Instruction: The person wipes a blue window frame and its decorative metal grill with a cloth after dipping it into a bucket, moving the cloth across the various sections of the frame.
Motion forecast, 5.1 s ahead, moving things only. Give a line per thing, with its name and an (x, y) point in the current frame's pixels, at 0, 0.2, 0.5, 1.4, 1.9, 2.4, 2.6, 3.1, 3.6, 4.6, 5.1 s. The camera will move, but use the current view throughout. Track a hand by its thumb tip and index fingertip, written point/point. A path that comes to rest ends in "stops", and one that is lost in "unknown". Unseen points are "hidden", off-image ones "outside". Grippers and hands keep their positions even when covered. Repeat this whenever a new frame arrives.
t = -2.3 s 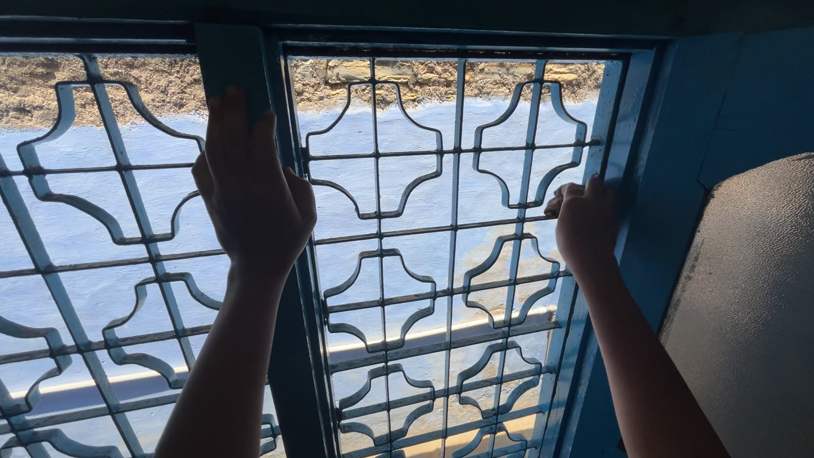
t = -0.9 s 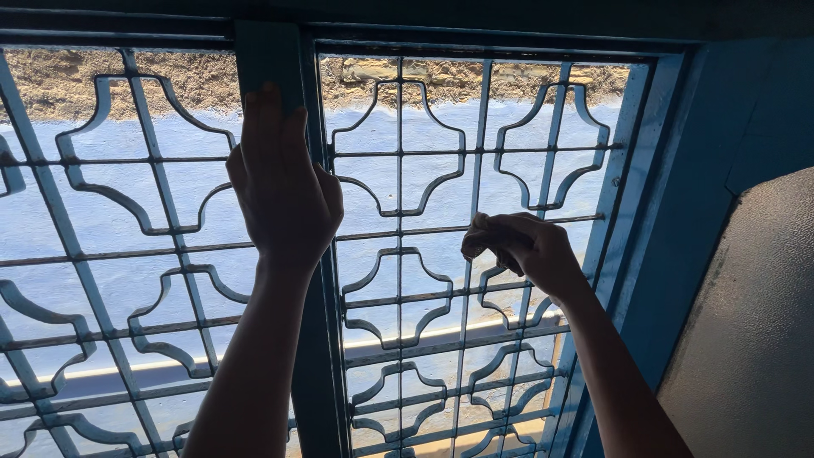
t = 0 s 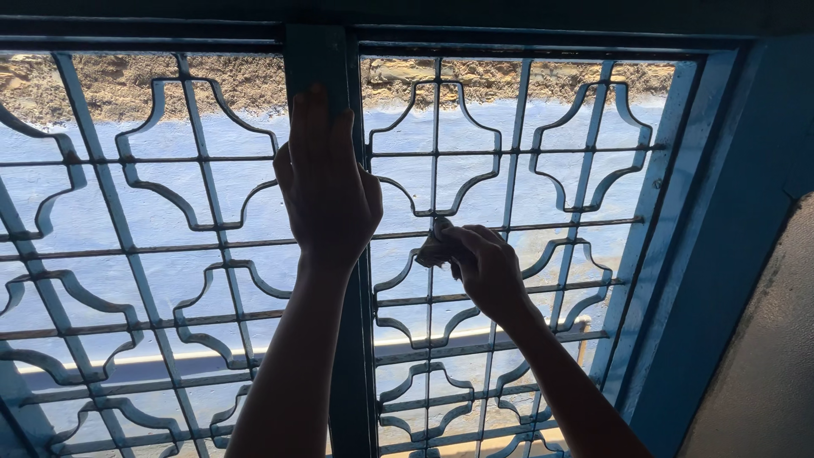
dark cleaning cloth: (439, 248) (418, 240) (380, 250) (401, 304) (399, 391) outside outside (210, 390) (230, 53) (96, 17) outside
left hand: (348, 161)/(339, 111) (347, 161)/(339, 114) (350, 164)/(339, 114) (348, 165)/(340, 117) (351, 162)/(346, 107) (359, 423)/(360, 402) outside (221, 411)/(180, 372) (245, 56)/(196, 14) (70, 42)/outside outside
right hand: (457, 249)/(449, 229) (435, 245)/(428, 224) (391, 250)/(383, 232) (409, 309)/(396, 289) (405, 376)/(394, 370) (414, 447)/(393, 432) (366, 451)/(358, 434) (286, 277)/(313, 224) (291, 241)/(323, 194) (298, 244)/(326, 196) (300, 250)/(324, 202)

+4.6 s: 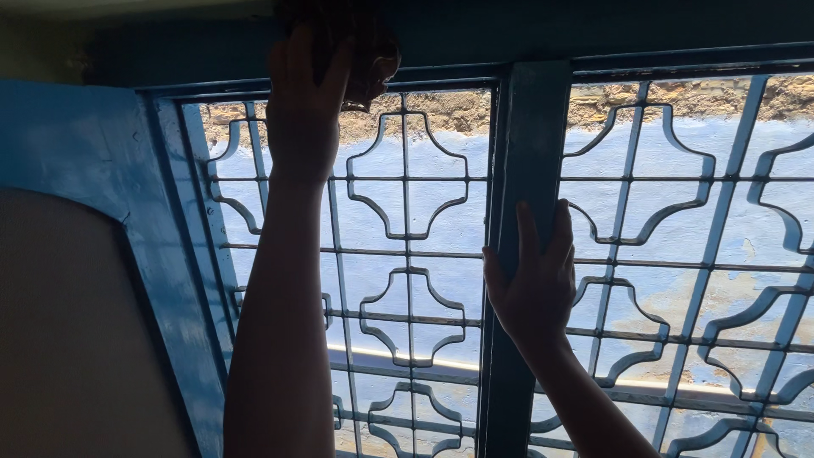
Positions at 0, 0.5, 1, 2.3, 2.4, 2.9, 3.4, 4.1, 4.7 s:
dark cleaning cloth: (359, 53) (242, 78) (147, 72) (372, 208) (382, 186) (452, 119) (446, 132) (442, 126) (448, 175)
left hand: (337, 75)/(344, 42) (233, 95)/(221, 66) (128, 88)/(99, 66) (355, 194)/(353, 178) (383, 181)/(361, 162) (439, 122)/(448, 90) (458, 153)/(457, 129) (431, 123)/(434, 104) (448, 170)/(456, 160)

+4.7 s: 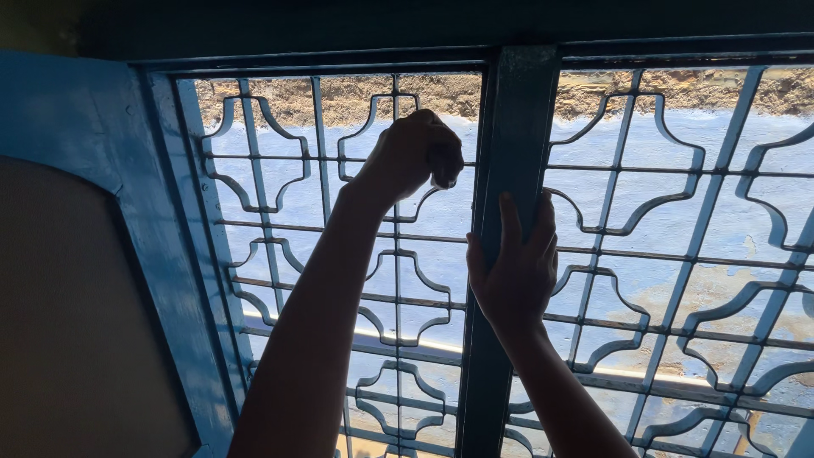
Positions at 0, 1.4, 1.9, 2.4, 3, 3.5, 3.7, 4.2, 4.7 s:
dark cleaning cloth: (444, 159) (237, 114) (194, 100) (294, 82) (411, 83) (466, 96) (471, 117) (431, 187) (381, 85)
left hand: (445, 154)/(452, 144) (228, 117)/(209, 105) (161, 84)/(170, 76) (288, 78)/(298, 72) (422, 104)/(402, 65) (487, 110)/(485, 86) (468, 134)/(477, 122) (425, 163)/(424, 148) (400, 99)/(388, 71)
right hand: (475, 235)/(512, 195) (483, 239)/(522, 199) (478, 237)/(517, 195) (481, 238)/(523, 198) (482, 236)/(524, 196) stops

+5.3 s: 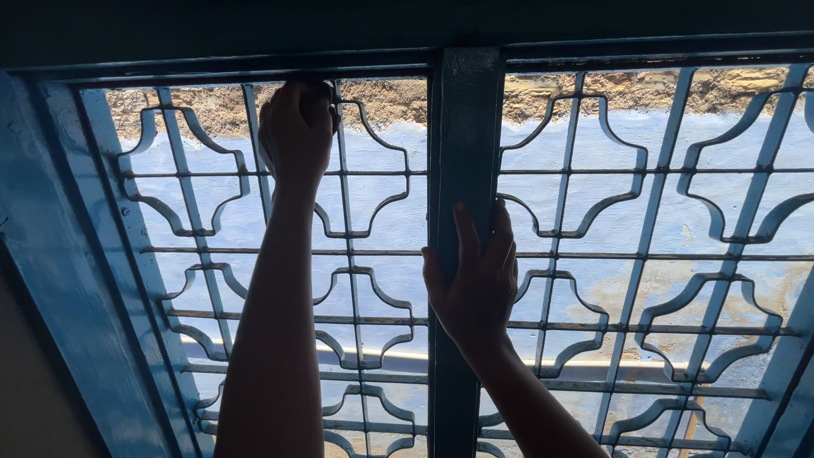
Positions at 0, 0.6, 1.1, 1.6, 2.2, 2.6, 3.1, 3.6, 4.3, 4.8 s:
dark cleaning cloth: (315, 102) (322, 115) (315, 141) (287, 164) (284, 181) (334, 112) (353, 109) (363, 110) (392, 151) (409, 171)
left hand: (322, 93)/(308, 90) (323, 97)/(322, 100) (307, 117)/(314, 138) (286, 153)/(271, 159) (287, 173)/(275, 180) (338, 111)/(331, 103) (365, 119)/(347, 101) (364, 120)/(360, 101) (396, 167)/(390, 144) (433, 186)/(418, 168)
right hand: (429, 251)/(464, 205) (428, 249)/(464, 203) (434, 251)/(469, 205) (437, 251)/(471, 207) (436, 256)/(470, 212) (437, 255)/(471, 212) (435, 256)/(470, 212) (435, 255)/(469, 213) (435, 257)/(470, 217) (439, 256)/(474, 218)

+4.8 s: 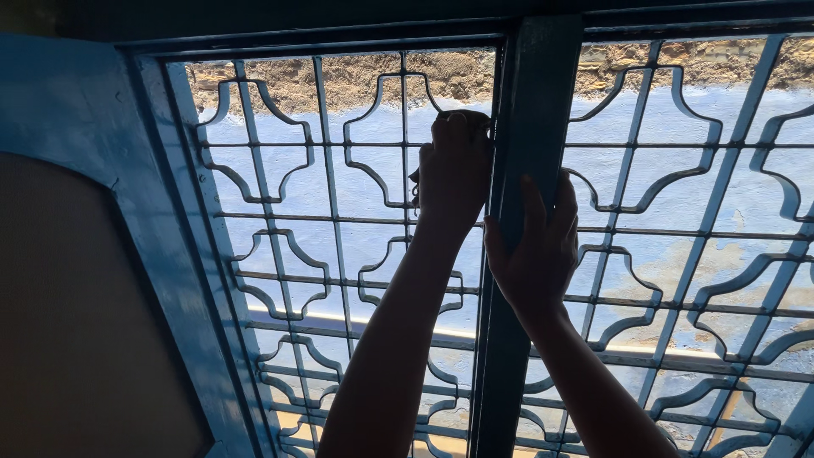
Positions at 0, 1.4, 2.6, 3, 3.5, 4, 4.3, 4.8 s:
dark cleaning cloth: (463, 130) (410, 138) (395, 114) (408, 100) (412, 142) (368, 149) (335, 132) (357, 126)
left hand: (487, 146)/(473, 126) (420, 159)/(405, 143) (390, 111)/(378, 102) (400, 86)/(391, 90) (414, 146)/(398, 126) (366, 157)/(359, 139) (322, 144)/(317, 123) (344, 133)/(345, 110)

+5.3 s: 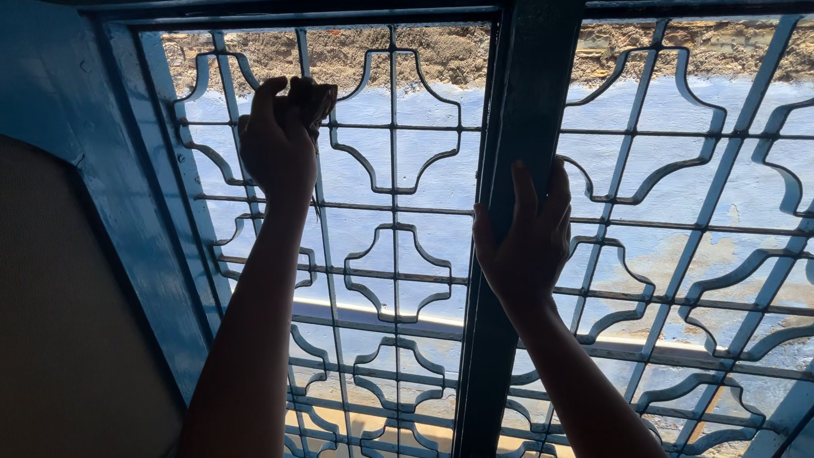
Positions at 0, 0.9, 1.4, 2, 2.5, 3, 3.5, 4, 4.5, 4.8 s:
dark cleaning cloth: (310, 103) (355, 126) (327, 174) (345, 156) (364, 175) (378, 205) (389, 205) (339, 140) (380, 156) (364, 150)
left hand: (294, 110)/(285, 83) (343, 147)/(331, 119) (311, 163)/(291, 153) (330, 150)/(331, 134) (354, 159)/(369, 154) (372, 191)/(375, 201) (395, 203)/(379, 189) (337, 153)/(323, 134) (376, 175)/(376, 174) (343, 158)/(360, 141)

